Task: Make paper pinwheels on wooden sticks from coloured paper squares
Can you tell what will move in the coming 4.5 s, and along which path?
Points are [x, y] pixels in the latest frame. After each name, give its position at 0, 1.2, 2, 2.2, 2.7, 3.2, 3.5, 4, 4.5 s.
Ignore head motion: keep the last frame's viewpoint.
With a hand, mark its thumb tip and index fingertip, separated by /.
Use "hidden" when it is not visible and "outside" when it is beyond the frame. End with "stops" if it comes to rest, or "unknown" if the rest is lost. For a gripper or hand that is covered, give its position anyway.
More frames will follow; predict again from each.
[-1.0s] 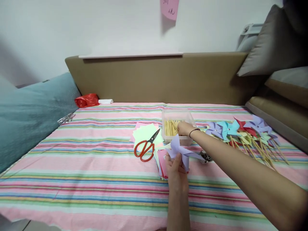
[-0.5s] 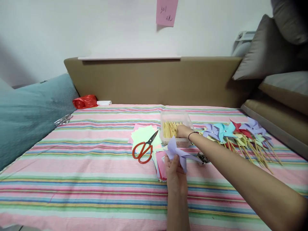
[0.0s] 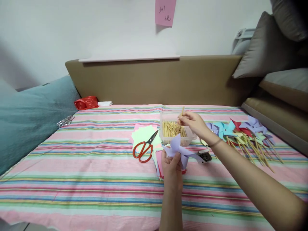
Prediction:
lavender paper pinwheel: [179, 151] [208, 170] [207, 172] [206, 172] [205, 171] [205, 173] [200, 162] [188, 150] [185, 149]
wooden stick: [180, 119] [210, 166] [212, 170] [212, 170] [213, 171] [213, 173] [207, 171] [198, 167] [196, 166]
left hand: [179, 151]/[171, 146] [205, 161]/[191, 151] [201, 158]/[187, 152] [199, 157]/[186, 152] [200, 157]/[186, 149] [197, 156]/[186, 152] [199, 156]/[183, 149] [191, 149]/[177, 144] [187, 148]/[173, 146]
right hand: [179, 119]/[178, 123] [215, 169]/[213, 170] [215, 175]/[217, 175] [216, 176]/[216, 175] [215, 176]/[216, 173] [215, 175]/[214, 175] [209, 173]/[208, 173] [201, 171]/[198, 175] [199, 169]/[197, 173]

